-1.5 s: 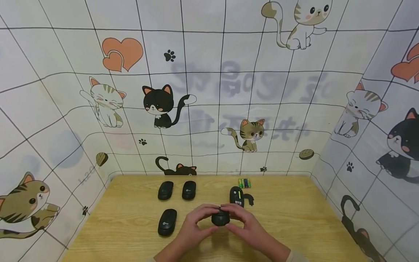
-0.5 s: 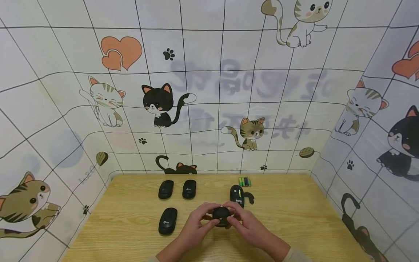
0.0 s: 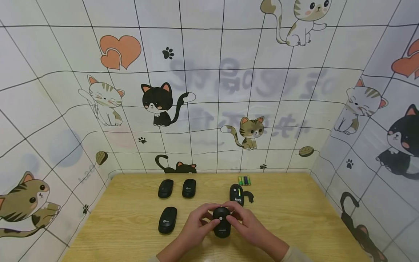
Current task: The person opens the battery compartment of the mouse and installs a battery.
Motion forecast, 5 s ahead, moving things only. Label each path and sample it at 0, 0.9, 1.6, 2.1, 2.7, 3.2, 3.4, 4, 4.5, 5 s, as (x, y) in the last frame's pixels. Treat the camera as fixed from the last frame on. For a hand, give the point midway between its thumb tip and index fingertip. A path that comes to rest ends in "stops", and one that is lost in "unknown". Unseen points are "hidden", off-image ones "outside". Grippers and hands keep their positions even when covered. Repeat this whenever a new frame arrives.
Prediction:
black wireless mouse: (222, 222) (221, 224) (221, 225) (222, 228) (223, 231) (221, 228) (221, 227) stops
black battery cover: (222, 210) (221, 211) (222, 211) (225, 206) (230, 202) (240, 196) (244, 195) (259, 190) stops
right hand: (226, 212) (224, 214) (225, 214) (228, 208) (233, 203) (242, 199) (247, 196) (262, 190) (266, 191) (264, 192)

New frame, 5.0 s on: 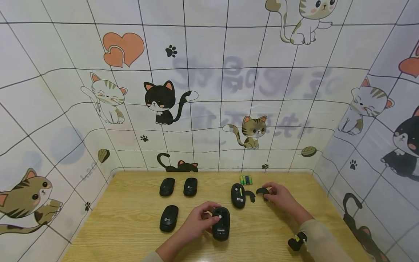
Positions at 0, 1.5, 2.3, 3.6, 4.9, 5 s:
right hand: (266, 192) (266, 195) (263, 186) (253, 177) (258, 177) (259, 176)

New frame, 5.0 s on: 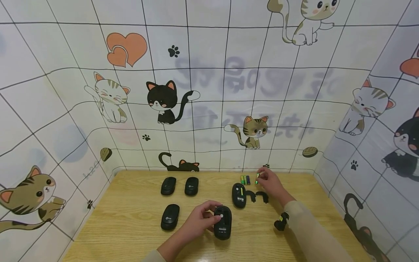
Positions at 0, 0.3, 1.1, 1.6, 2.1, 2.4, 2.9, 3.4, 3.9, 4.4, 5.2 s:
green and yellow battery: (257, 179) (256, 180) (247, 185) (242, 191) (235, 197) (232, 201) (228, 206) (227, 211) (227, 213) (226, 211) (226, 208)
right hand: (260, 176) (259, 177) (250, 182) (244, 188) (237, 194) (233, 199) (230, 203) (229, 207) stops

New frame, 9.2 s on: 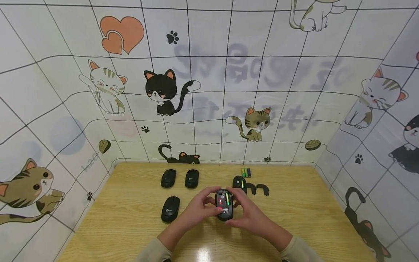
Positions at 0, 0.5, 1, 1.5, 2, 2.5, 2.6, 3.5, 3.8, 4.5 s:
black wireless mouse: (225, 205) (224, 205) (223, 203) (223, 192) (224, 187) stops
green and yellow battery: (228, 199) (228, 199) (226, 197) (226, 187) (227, 182) (227, 180) (228, 180) (227, 184) stops
left hand: (224, 199) (226, 204) (224, 203) (224, 193) (226, 187) stops
right hand: (228, 205) (227, 205) (227, 204) (227, 193) (228, 187) stops

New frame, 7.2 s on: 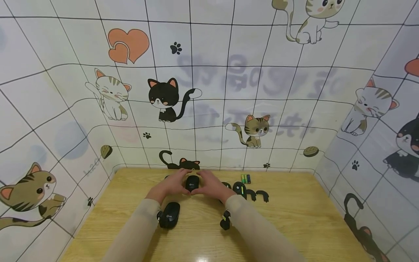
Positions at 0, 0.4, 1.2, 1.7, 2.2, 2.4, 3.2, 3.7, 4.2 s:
black wireless mouse: (192, 183) (192, 184) (192, 183) (195, 181) (203, 186) (206, 188) (219, 198) (222, 207) (224, 210)
left hand: (194, 183) (192, 184) (194, 185) (197, 182) (204, 186) (208, 188) (219, 199) (223, 206) (225, 211)
right hand: (196, 183) (195, 186) (194, 186) (198, 182) (206, 186) (209, 188) (221, 199) (225, 205) (227, 211)

